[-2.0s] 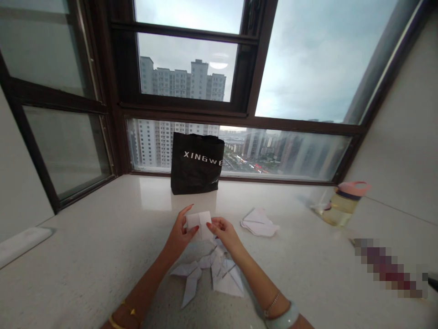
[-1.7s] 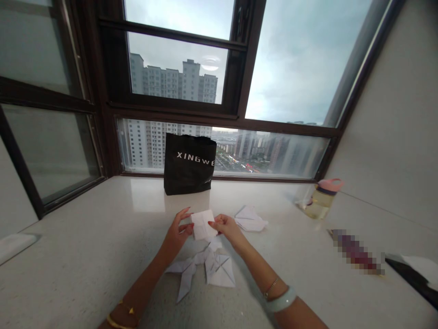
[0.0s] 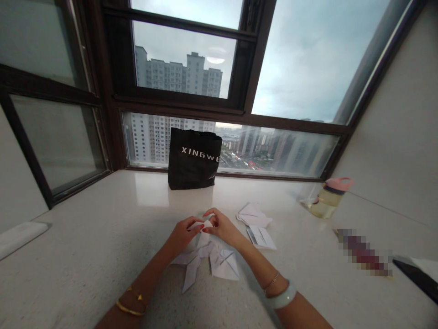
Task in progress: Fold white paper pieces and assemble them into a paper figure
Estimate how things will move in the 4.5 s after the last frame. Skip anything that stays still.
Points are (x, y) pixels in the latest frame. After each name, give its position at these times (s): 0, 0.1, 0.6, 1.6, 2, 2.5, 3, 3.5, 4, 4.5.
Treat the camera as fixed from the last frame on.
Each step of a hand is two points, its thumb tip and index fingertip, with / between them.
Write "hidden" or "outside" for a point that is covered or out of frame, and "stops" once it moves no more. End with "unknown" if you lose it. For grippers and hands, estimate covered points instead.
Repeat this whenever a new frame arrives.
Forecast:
V-shaped folded white paper: (205, 229) (204, 228) (196, 218) (203, 225) (203, 227) (189, 214) hidden hidden hidden hidden
V-shaped folded white paper: (206, 249) (206, 249) (209, 239) (206, 230) (207, 230) (190, 216) hidden hidden hidden hidden
V-shaped folded white paper: (190, 266) (190, 266) (190, 266) (190, 266) (190, 266) (185, 265) (204, 228) (208, 229) (207, 230) (202, 229)
left hand: (203, 227)/(203, 225) (202, 226)/(202, 228) (195, 217)/(189, 214) (204, 223)/(205, 221) (206, 224)/(204, 222) (189, 212)/(186, 210) (202, 223)/(204, 220) (208, 228)/(206, 225) (205, 223)/(203, 225) (201, 220)/(200, 225)
right hand: (204, 229)/(204, 217) (207, 226)/(207, 216) (210, 240)/(217, 236) (209, 219)/(209, 212) (211, 218)/(212, 210) (188, 267)/(191, 252) (207, 227)/(206, 217) (209, 226)/(210, 215) (206, 224)/(208, 226) (208, 232)/(212, 229)

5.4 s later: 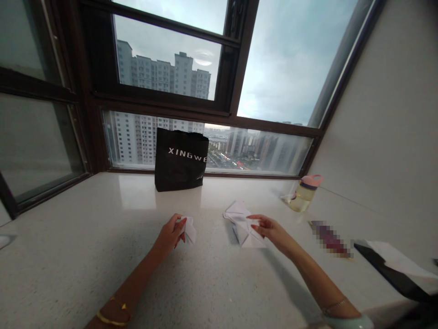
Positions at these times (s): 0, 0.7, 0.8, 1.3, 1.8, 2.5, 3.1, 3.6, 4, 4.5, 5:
V-shaped folded white paper: (188, 229) (188, 229) (189, 229) (195, 232) (236, 265) (256, 259) (261, 257) stops
left hand: (187, 220)/(185, 225) (186, 220)/(185, 226) (186, 220)/(185, 226) (191, 221)/(190, 227) (193, 228)/(196, 234) (190, 227)/(193, 233) (179, 226)/(184, 221) (177, 232)/(178, 226) stops
right hand: (250, 227)/(248, 222) (246, 228)/(248, 221) (246, 229)/(247, 222) (219, 225)/(218, 221) (234, 258)/(245, 262) (260, 252)/(266, 251) (182, 245)/(184, 226) (177, 238)/(179, 224) stops

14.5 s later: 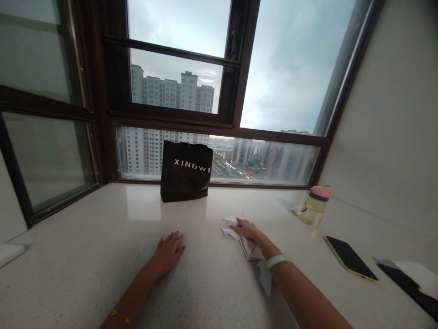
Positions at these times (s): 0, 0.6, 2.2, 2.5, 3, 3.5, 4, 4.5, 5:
square white origami with X-shaped folds: (250, 249) (245, 249) (198, 232) (195, 228) (190, 229) hidden hidden hidden hidden
V-shaped folded white paper: (264, 276) hidden (183, 260) (194, 255) stops
heart-shaped folded white papers: (234, 227) (182, 249) (191, 239) (191, 236) (189, 230) (187, 224) (194, 226) (192, 227) (193, 230)
left hand: (183, 247)/(183, 239) (177, 234)/(175, 227) (190, 237)/(189, 225) (168, 229)/(175, 211) (178, 238)/(185, 221) (188, 230)/(181, 215) (186, 228)/(184, 221) (193, 232)/(191, 223) (196, 236)/(195, 226)
right hand: (232, 226)/(237, 219) (233, 250)/(235, 234) (190, 243)/(187, 236) (214, 226)/(208, 217) (203, 233)/(197, 228) (199, 226)/(199, 226) (209, 223)/(210, 215) (202, 227)/(208, 211) (198, 232)/(205, 215)

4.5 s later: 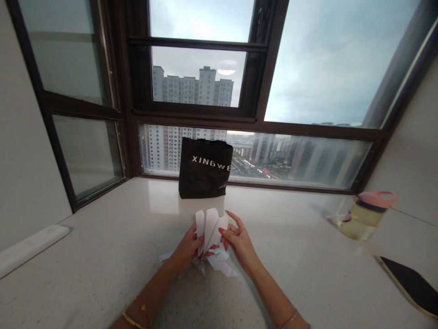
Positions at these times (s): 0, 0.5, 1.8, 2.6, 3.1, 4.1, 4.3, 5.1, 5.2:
heart-shaped folded white papers: (210, 228) (211, 231) (211, 232) (194, 214) (195, 227) (193, 231) (192, 235) (177, 215) (176, 220)
left hand: (210, 233)/(209, 222) (214, 238)/(212, 226) (214, 237)/(216, 236) (193, 222)/(189, 225) (194, 231)/(193, 228) (189, 226)/(185, 214) (190, 229)/(186, 221) (177, 216)/(171, 206) (173, 217)/(169, 208)
right hand: (221, 229)/(227, 212) (216, 234)/(224, 216) (220, 228)/(219, 231) (216, 233)/(216, 223) (219, 236)/(221, 226) (220, 235)/(218, 227) (220, 236)/(218, 228) (214, 249)/(214, 231) (214, 248)/(214, 231)

